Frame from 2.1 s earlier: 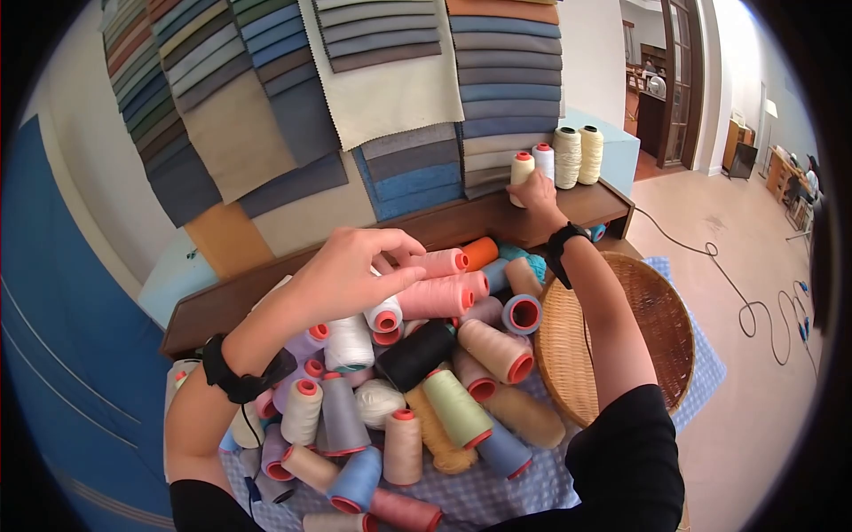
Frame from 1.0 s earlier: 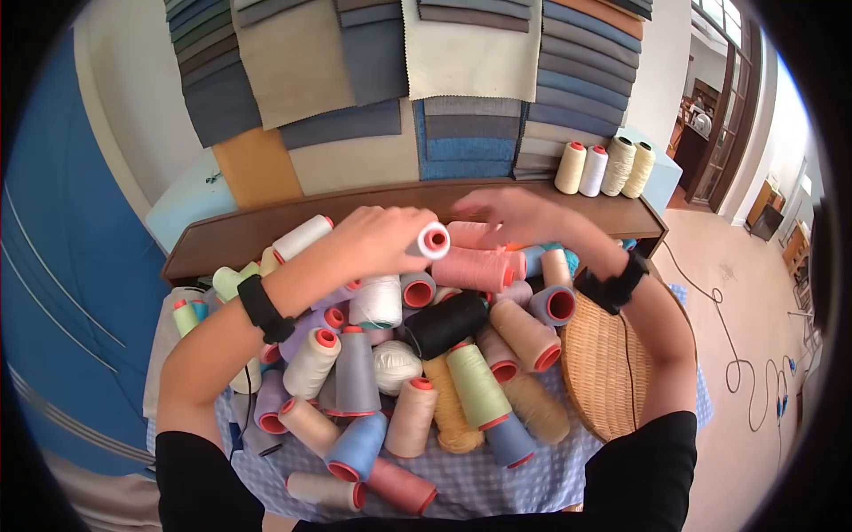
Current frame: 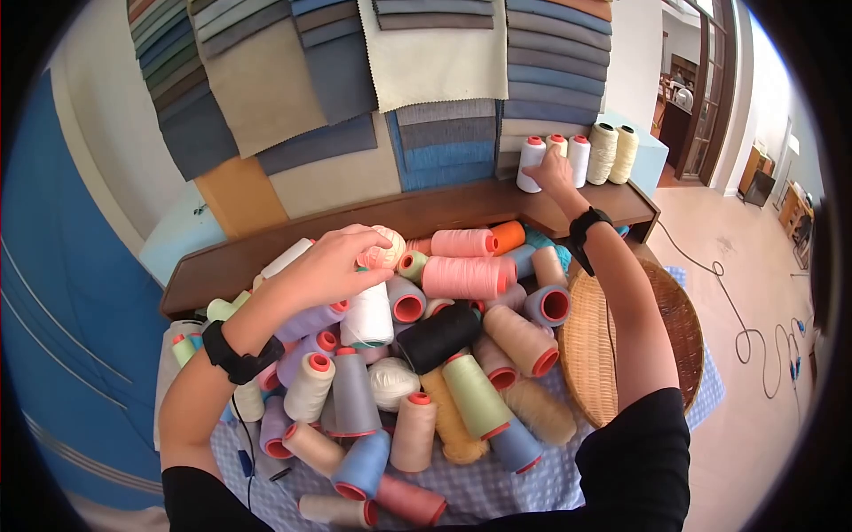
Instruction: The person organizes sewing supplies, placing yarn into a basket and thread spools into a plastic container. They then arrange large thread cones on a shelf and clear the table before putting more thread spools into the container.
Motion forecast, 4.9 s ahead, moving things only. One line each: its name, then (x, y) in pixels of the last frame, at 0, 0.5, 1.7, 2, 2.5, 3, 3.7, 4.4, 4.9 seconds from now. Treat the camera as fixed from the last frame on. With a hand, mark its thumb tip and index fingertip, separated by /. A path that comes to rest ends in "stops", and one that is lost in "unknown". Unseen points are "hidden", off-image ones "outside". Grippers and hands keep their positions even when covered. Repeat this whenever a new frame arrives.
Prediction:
white thread cone with green core: (366, 314) (365, 309) (498, 177) (499, 173) (497, 176) (511, 209) (606, 188) (635, 180) (634, 181)
pink thread cone: (463, 278) (463, 278) (463, 278) (463, 278) (462, 279) (470, 278) (460, 215) (472, 218) (488, 210)
left hand: (389, 275)/(390, 243) (382, 304)/(365, 275) (384, 274)/(380, 234) (380, 280)/(380, 238) (429, 302)/(437, 259) (447, 301)/(446, 260) (464, 225)/(449, 227) (470, 234)/(453, 222) (478, 238)/(459, 216)
right hand: (524, 165)/(546, 160) (518, 180)/(529, 191) (489, 186)/(513, 151) (495, 183)/(513, 145) (488, 179)/(513, 153) (508, 212)/(517, 174) (598, 188)/(615, 164) (629, 175)/(650, 160) (476, 206)/(481, 175)

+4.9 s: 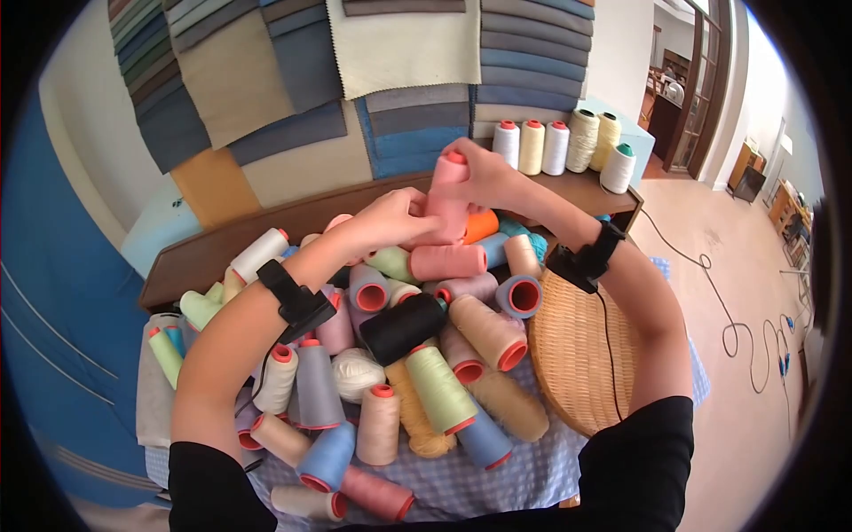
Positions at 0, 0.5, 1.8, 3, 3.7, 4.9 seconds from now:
pink thread cone: (447, 197) (470, 153) (432, 156) stops
pink thread cone: (437, 235) (437, 235) (434, 160) hidden (359, 174) (359, 174)
pink thread cone: (447, 262) (447, 262) (447, 262) (401, 181) (386, 183) (374, 174)
gray thread cone: (369, 289) (369, 289) (363, 291) (293, 191) (333, 185) (362, 171)
left hand: (442, 226)/(425, 204) (372, 281)/(368, 251) (373, 297)/(373, 271) (281, 176)/(299, 164) (359, 174)/(353, 174) (386, 189)/(376, 186)
right hand: (440, 192)/(447, 161) (463, 153)/(477, 123) (435, 147)/(432, 131) (402, 172)/(403, 145) (376, 186)/(392, 158) (392, 154)/(388, 127)

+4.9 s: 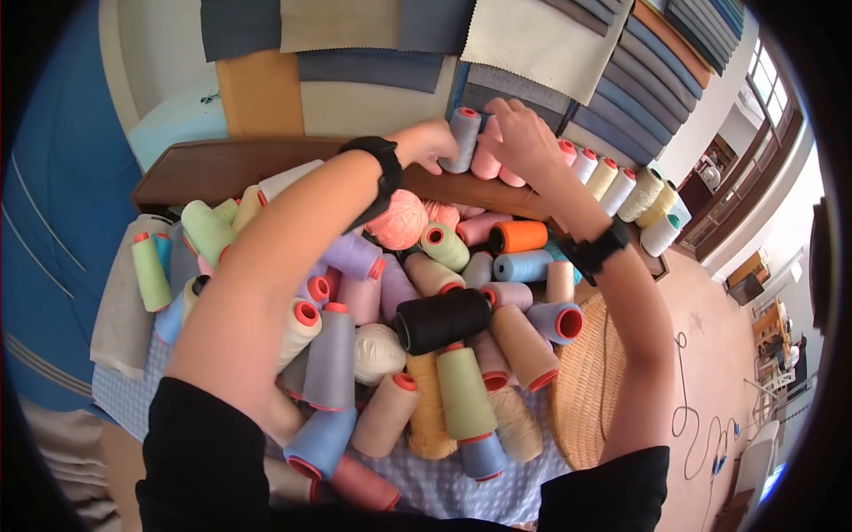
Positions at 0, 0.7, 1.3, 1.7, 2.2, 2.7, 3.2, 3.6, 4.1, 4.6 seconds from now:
pale green thread cone: (445, 247) (465, 206) (421, 136) (423, 134) (423, 123) stops
orange thread cone: (518, 237) (507, 238) (499, 220) (491, 206) (464, 157) (388, 135) (390, 132) (373, 140) stops
light blue thread cone: (555, 322) (555, 322) (555, 322) (555, 322) (555, 322) (550, 324) (530, 240) (441, 151) (353, 131) (357, 129)
left hand: (460, 165)/(447, 158) (470, 193)/(452, 180) (437, 124)/(426, 105) (428, 130)/(414, 99) (464, 134)/(450, 137) (402, 140)/(389, 110) (394, 128)/(376, 102) (447, 123)/(431, 131) (364, 132)/(351, 107) (366, 132)/(357, 107)
right hand: (489, 135)/(496, 107) (526, 239)/(504, 219) (505, 248)/(497, 238) (504, 212)/(516, 199) (492, 174)/(495, 172) (559, 352)/(548, 310) (550, 253)/(550, 211) (452, 183)/(471, 148) (419, 248)/(426, 212) (383, 172)/(385, 159)

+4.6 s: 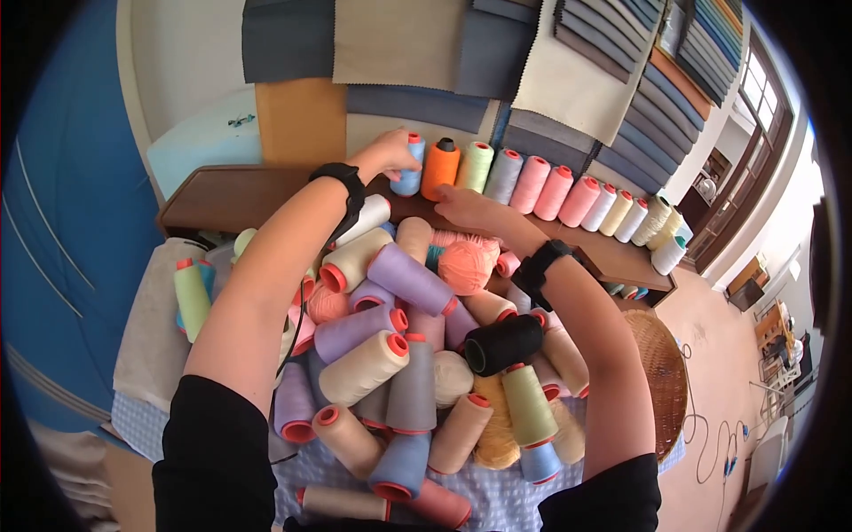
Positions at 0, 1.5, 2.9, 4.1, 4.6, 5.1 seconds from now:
white thread cone with red core: (366, 217) (368, 171) hidden hidden (350, 156) (350, 156)
lavender thread cone: (410, 279) (436, 201) (322, 168) hidden (329, 156) (329, 156)
light beige thread cone: (355, 259) (355, 259) (352, 182) hidden (307, 155) (307, 155)
peach thread cone: (413, 238) (413, 238) (413, 238) (332, 170) (273, 160) (282, 153)
left hand: (418, 169)/(406, 143) (388, 161)/(378, 152) (349, 189)/(356, 178) (327, 193)/(338, 159) (283, 170)/(282, 162) (268, 176)/(273, 164)
right hand: (438, 209)/(436, 195) (430, 196)/(451, 173) (355, 189)/(370, 156) (334, 158)/(354, 142) (316, 197)/(307, 188) (324, 206)/(306, 198)

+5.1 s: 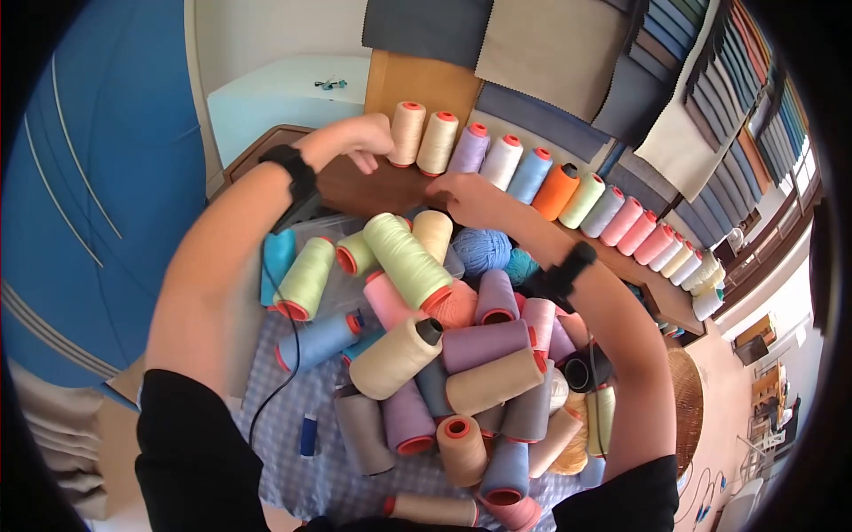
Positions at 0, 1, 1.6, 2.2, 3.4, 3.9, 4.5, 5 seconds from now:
large light green thread cone: (407, 262) (363, 294) (385, 291) (505, 195) (417, 156) (342, 120) stops
light green thread cone: (305, 278) (305, 278) (294, 253) (373, 127) (358, 123) stops
pale yellow thread cone: (430, 234) (430, 234) (430, 234) (430, 234) (430, 234) (423, 248) (430, 189) (301, 122)
left hand: (394, 156)/(392, 143) (396, 263)/(369, 257) (310, 250)/(304, 220) (382, 139)/(368, 123) (429, 155)/(411, 158) (350, 133)/(340, 125) (347, 156)/(338, 146) (316, 138)/(303, 127)
right hand: (451, 203)/(429, 190) (432, 258)/(405, 238) (407, 314)/(406, 262) (529, 185)/(513, 201) (414, 202)/(427, 174) (434, 261)/(409, 251) (428, 190)/(444, 165) (402, 242)/(384, 215)

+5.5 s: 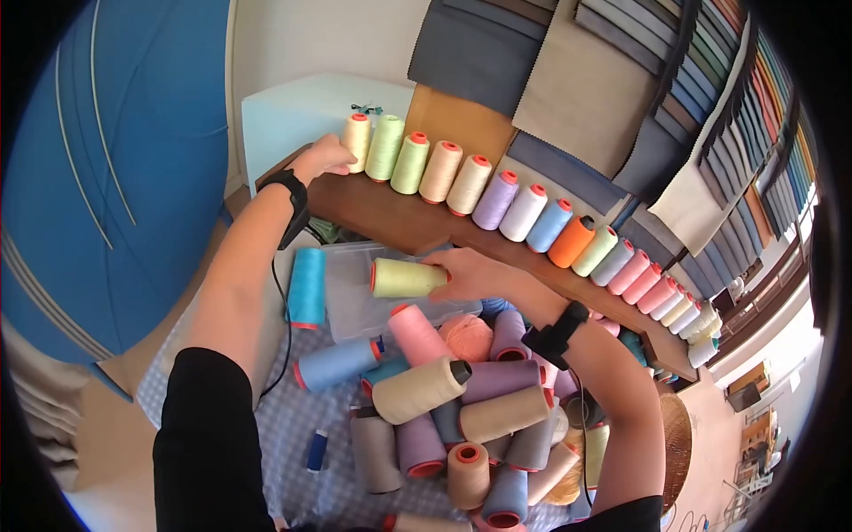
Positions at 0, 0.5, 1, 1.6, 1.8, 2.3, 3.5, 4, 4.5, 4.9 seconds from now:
yellow-green thread cone: (407, 278) (384, 214) (324, 138) (317, 132) stops
turquoise thread cone: (306, 287) (306, 287) (306, 287) (306, 287) (307, 292) (299, 158) (290, 157) stops
bright pink thread cone: (418, 334) (418, 334) (418, 334) (421, 342) (420, 344) (419, 347) (413, 268) (323, 154) (324, 164) (320, 151)
beige thread cone with black core: (419, 390) (419, 390) (419, 390) (419, 390) (419, 390) (419, 390) (419, 390) (420, 407) (413, 338) (384, 216)
left hand: (357, 155)/(349, 151) (396, 232)/(392, 208) (334, 145)/(327, 137) (336, 245)/(294, 242) (328, 291)/(304, 262) (315, 147)/(295, 134) (398, 214)/(391, 213) (333, 146)/(325, 123) (340, 155)/(346, 121) (388, 236)/(389, 191)
right hand: (435, 299)/(423, 266) (421, 225)/(425, 205) (468, 293)/(460, 264) (424, 356)/(424, 305) (426, 364)/(426, 308) (449, 364)/(444, 302) (425, 297)/(433, 240) (443, 428)/(428, 373) (429, 345)/(428, 304) (405, 260)/(423, 221)

